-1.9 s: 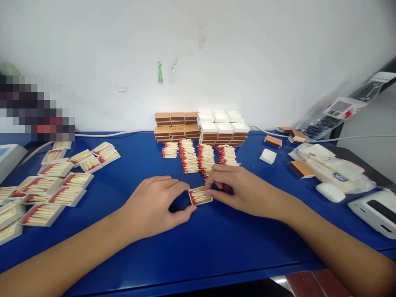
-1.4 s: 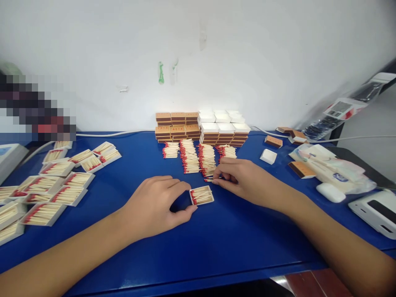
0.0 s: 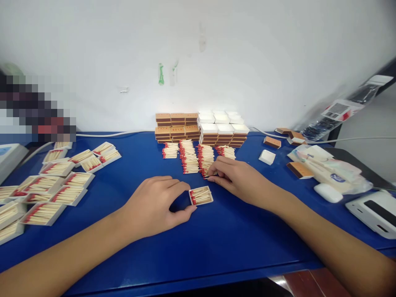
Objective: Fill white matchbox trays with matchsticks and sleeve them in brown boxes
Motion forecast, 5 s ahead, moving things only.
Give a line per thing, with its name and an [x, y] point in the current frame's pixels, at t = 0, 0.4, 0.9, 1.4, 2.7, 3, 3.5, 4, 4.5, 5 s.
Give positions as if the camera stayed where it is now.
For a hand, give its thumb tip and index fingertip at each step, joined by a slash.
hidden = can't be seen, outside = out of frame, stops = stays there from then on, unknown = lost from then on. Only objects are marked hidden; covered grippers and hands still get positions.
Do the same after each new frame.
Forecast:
right hand: [211, 176]/[212, 179] [210, 176]/[213, 179] [208, 181]/[207, 184] [214, 174]/[212, 177] [214, 174]/[215, 176] [213, 177]/[215, 180] [213, 176]/[217, 179] [214, 175]/[216, 179] [215, 178]/[218, 181] [216, 178]/[219, 183]

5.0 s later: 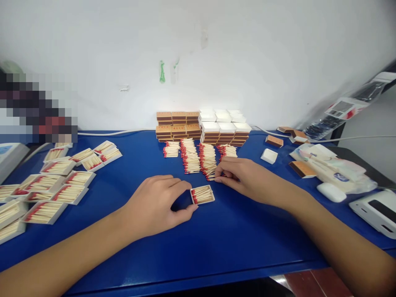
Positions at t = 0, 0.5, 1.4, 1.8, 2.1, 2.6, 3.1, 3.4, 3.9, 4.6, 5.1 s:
red-tipped matchstick: hidden hidden hidden hidden hidden [210, 175] [206, 182] [202, 193] hidden hidden hidden
right hand: [218, 177]/[220, 183] [207, 190]/[210, 193] [209, 189]/[211, 193] [218, 174]/[214, 176] [218, 174]/[219, 179] [218, 175]/[219, 179] [212, 181]/[214, 185] [210, 190]/[211, 193] [212, 193]/[215, 196] [212, 192]/[213, 196] [212, 184]/[212, 187]

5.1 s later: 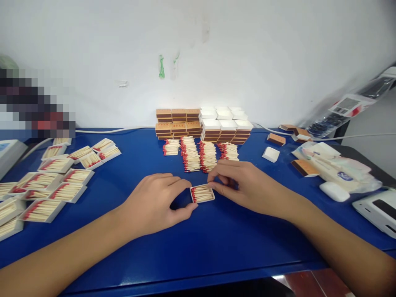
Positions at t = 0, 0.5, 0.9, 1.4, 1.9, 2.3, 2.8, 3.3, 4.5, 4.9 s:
right hand: [212, 183]/[212, 186] [217, 173]/[219, 177] [216, 172]/[217, 176] [215, 174]/[218, 178] [213, 177]/[211, 179] [215, 172]/[212, 174] [217, 171]/[215, 172] [217, 173]/[218, 177] [220, 171]/[220, 175] [217, 176]/[221, 180]

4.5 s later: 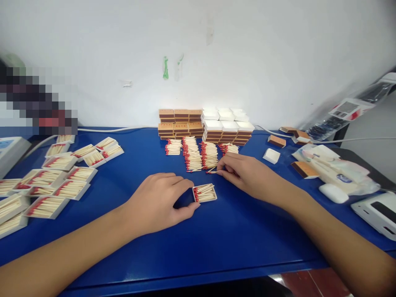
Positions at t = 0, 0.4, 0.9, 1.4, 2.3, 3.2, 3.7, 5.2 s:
small pinch of red-tipped matchsticks: [212, 172] [210, 177] [204, 192] [204, 192] hidden hidden hidden hidden
right hand: [221, 171]/[221, 174] [219, 176]/[223, 180] [214, 191]/[215, 194] [214, 194]/[217, 198] [211, 189]/[215, 192] [211, 187]/[209, 191] [247, 132]/[254, 128] unknown

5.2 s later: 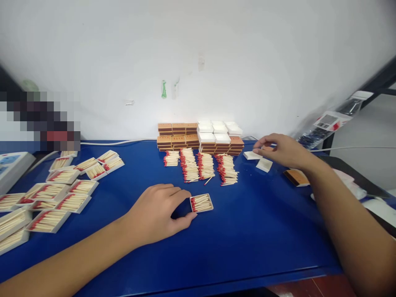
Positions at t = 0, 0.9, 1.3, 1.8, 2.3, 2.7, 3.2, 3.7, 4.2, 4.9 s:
white tray filled with matches: hidden [200, 204] [200, 204] [195, 189] [193, 186] [193, 186] [193, 188] hidden hidden hidden
brown matchbox sleeve: [236, 141] [236, 142] [237, 143] [224, 174] [213, 181] [212, 181] [210, 184] [200, 200] [199, 206] [191, 188]

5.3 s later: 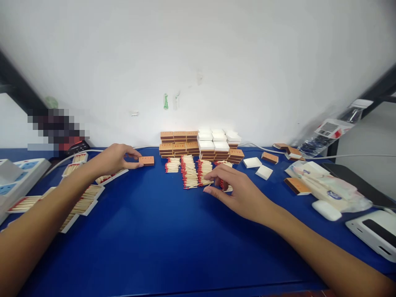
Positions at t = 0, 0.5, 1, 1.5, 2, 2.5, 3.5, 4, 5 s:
brown matchbox sleeve: [147, 161] [150, 150] [164, 145] [180, 144] [193, 142] stops
left hand: [144, 164]/[141, 161] [147, 155]/[143, 149] [163, 149]/[160, 146] [178, 147]/[174, 145] [191, 147]/[189, 143] [177, 149]/[163, 147] [172, 154]/[160, 143] [171, 154]/[162, 143] [179, 153]/[164, 141]
right hand: [206, 188]/[206, 183] [208, 188]/[206, 185] [208, 189]/[208, 190] [209, 189]/[208, 190] [210, 189]/[209, 191] [209, 190]/[209, 192] [210, 190]/[209, 193] [210, 190]/[209, 193] [218, 178]/[218, 182]

